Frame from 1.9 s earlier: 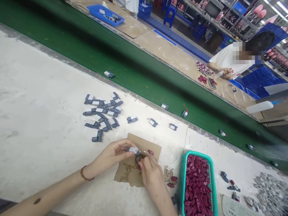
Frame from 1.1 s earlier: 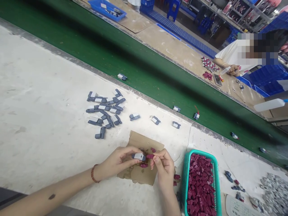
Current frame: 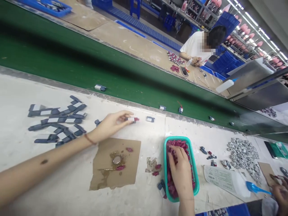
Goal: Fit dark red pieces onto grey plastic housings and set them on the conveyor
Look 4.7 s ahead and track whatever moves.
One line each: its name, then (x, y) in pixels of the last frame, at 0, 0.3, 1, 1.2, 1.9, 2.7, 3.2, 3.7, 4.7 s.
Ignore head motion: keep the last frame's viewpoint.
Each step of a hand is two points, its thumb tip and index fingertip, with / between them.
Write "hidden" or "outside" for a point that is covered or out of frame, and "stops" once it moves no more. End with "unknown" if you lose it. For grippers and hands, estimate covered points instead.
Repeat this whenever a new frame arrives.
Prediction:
grey plastic housing: (130, 119) (150, 102) stops
grey plastic housing: (162, 108) (162, 108) (155, 113) (129, 127) (109, 145) (113, 153) (109, 157) (110, 158) (146, 100)
dark red plastic piece: (136, 119) (153, 104) stops
dark red plastic piece: hidden hidden (148, 160) (117, 155) (98, 154) (97, 151) (90, 151) (105, 155) (151, 101)
left hand: (134, 120)/(135, 116) (150, 103)/(152, 102) (158, 111)/(157, 111) (128, 122)/(123, 125) (100, 144)/(99, 142) (107, 155)/(113, 150) (108, 157)/(115, 153) (112, 160)/(119, 156) (174, 110)/(174, 107)
right hand: (170, 154)/(167, 148) (174, 152)/(169, 153) (149, 157)/(148, 156) (128, 152)/(128, 153) (118, 154)/(116, 155) (122, 148)/(124, 154) (117, 150)/(117, 156) (124, 158)/(119, 161) (177, 148)/(175, 144)

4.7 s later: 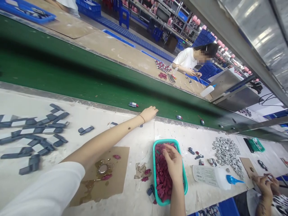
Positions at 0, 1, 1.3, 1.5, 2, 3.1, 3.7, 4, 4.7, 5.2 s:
grey plastic housing: hidden (62, 154) (66, 157) (71, 160) (78, 165) (124, 103) (168, 114) stops
grey plastic housing: hidden hidden hidden hidden hidden hidden (78, 91) (75, 92) (54, 150) (65, 160)
dark red plastic piece: hidden (83, 163) (83, 163) (89, 158) (83, 160) (125, 103) (129, 105) stops
dark red plastic piece: hidden hidden hidden hidden hidden hidden (156, 146) (123, 157) (85, 164) (85, 157)
left hand: (161, 113)/(161, 110) (85, 160)/(86, 152) (86, 162)/(85, 159) (89, 164)/(90, 160) (90, 168)/(95, 163) (127, 105)/(129, 103) (93, 97)/(95, 96) (96, 98)/(94, 96) (89, 157)/(91, 151) (96, 165)/(93, 164)
right hand: (164, 149)/(163, 145) (102, 166)/(92, 168) (102, 167)/(93, 167) (107, 161)/(105, 161) (99, 163)/(96, 163) (163, 147)/(160, 145) (160, 143)/(159, 145) (135, 151)/(131, 153) (100, 165)/(96, 173) (106, 153)/(106, 158)

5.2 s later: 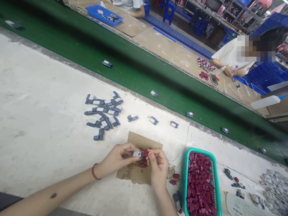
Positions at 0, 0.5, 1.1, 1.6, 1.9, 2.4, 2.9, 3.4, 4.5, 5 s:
grey plastic housing: (136, 154) (135, 155) (161, 123) (177, 107) (190, 114) (222, 130) stops
grey plastic housing: (154, 94) (154, 94) (154, 94) (153, 105) (152, 114) (150, 132) (130, 139) (127, 143) (138, 157) (176, 128)
dark red plastic piece: (145, 154) (140, 155) (159, 120) (165, 115) (169, 112) (176, 106) stops
dark red plastic piece: hidden hidden hidden hidden (208, 173) (157, 157) (137, 153) (140, 154) (145, 159) (182, 131)
left hand: (141, 158)/(137, 154) (139, 158)/(137, 157) (155, 121)/(154, 115) (173, 110)/(176, 107) (182, 109)/(181, 108) (151, 132)/(148, 128) (137, 144)/(136, 137) (137, 150)/(131, 144) (142, 162)/(150, 153) (172, 129)/(175, 125)
right hand: (151, 151)/(148, 154) (144, 154)/(140, 158) (194, 169)/(187, 162) (199, 167)/(192, 166) (206, 170)/(200, 168) (155, 155)/(152, 165) (142, 153)/(141, 162) (147, 148)/(150, 160) (146, 156)/(146, 163) (197, 167)/(193, 165)

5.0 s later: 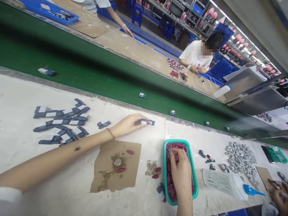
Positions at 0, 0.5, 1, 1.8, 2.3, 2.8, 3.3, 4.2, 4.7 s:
grey plastic housing: (143, 122) (166, 106) stops
grey plastic housing: (142, 95) (142, 103) (141, 112) (109, 148) (107, 151) (110, 161) (109, 162) (144, 105) (173, 112)
grey plastic housing: (46, 71) (46, 71) (46, 71) (46, 71) (46, 71) (46, 71) (46, 71) (46, 71) (130, 98)
dark red plastic piece: (148, 123) (170, 107) (170, 107) (170, 107) (170, 107) (170, 107) (170, 107) hidden hidden
dark red plastic piece: hidden hidden (176, 155) (107, 158) (107, 158) (111, 155) (106, 158) (150, 105) (149, 104)
left hand: (145, 124)/(149, 121) (158, 104)/(159, 102) (144, 108)/(146, 110) (105, 146)/(106, 143) (105, 154)/(112, 145) (108, 160)/(115, 160) (110, 161)/(115, 162) (148, 106)/(148, 107) (133, 100)/(134, 100)
right hand: (171, 152)/(168, 152) (171, 152)/(168, 151) (176, 153)/(172, 148) (118, 159)/(113, 164) (117, 159)/(111, 166) (121, 156)/(122, 158) (115, 158)/(115, 162) (170, 152)/(166, 150) (166, 152)/(166, 149)

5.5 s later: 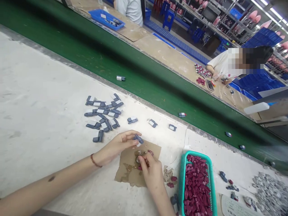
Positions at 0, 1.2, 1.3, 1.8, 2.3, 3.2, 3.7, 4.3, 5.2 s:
grey plastic housing: (139, 140) (142, 156) (145, 157) (178, 128) (184, 114) stops
grey plastic housing: (121, 79) (121, 79) (121, 79) (121, 79) (127, 98) (140, 137) (137, 142) (138, 147) (154, 157)
dark red plastic piece: (140, 158) (147, 158) (150, 159) (182, 130) (188, 115) stops
dark red plastic piece: hidden hidden hidden hidden hidden (144, 160) (140, 158) (140, 155) (153, 165)
left hand: (141, 141)/(141, 136) (144, 160)/(146, 154) (144, 159)/(146, 155) (168, 125)/(167, 122) (158, 101)/(161, 98) (143, 141)/(142, 138) (139, 141)/(139, 139) (139, 144)/(141, 142) (152, 154)/(149, 150)
right hand: (141, 155)/(140, 165) (147, 157)/(144, 162) (147, 157)/(143, 161) (196, 172)/(191, 166) (194, 170)/(188, 167) (145, 161)/(139, 165) (143, 158)/(137, 165) (144, 160)/(140, 160) (151, 168)/(146, 165)

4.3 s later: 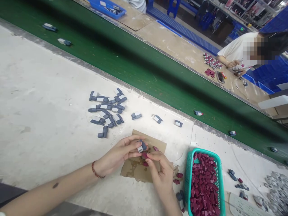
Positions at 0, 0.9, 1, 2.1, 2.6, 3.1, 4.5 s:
grey plastic housing: (142, 147) (157, 157) (165, 141) (188, 109) stops
grey plastic housing: (178, 124) (178, 124) (178, 124) (168, 135) (142, 140) (140, 141) (141, 155)
dark red plastic piece: (145, 155) (159, 167) (168, 148) (186, 111) stops
dark red plastic piece: hidden hidden hidden (196, 166) (151, 154) (143, 156) (148, 156)
left hand: (144, 142)/(146, 139) (157, 153)/(155, 148) (163, 136)/(160, 131) (178, 131)/(174, 133) (145, 140)/(146, 139) (144, 143)/(144, 147) (144, 159)/(149, 156)
right hand: (149, 158)/(145, 158) (157, 167)/(152, 163) (189, 168)/(183, 167) (204, 170)/(197, 164) (151, 156)/(146, 156) (146, 156)/(142, 162) (169, 164)/(162, 159)

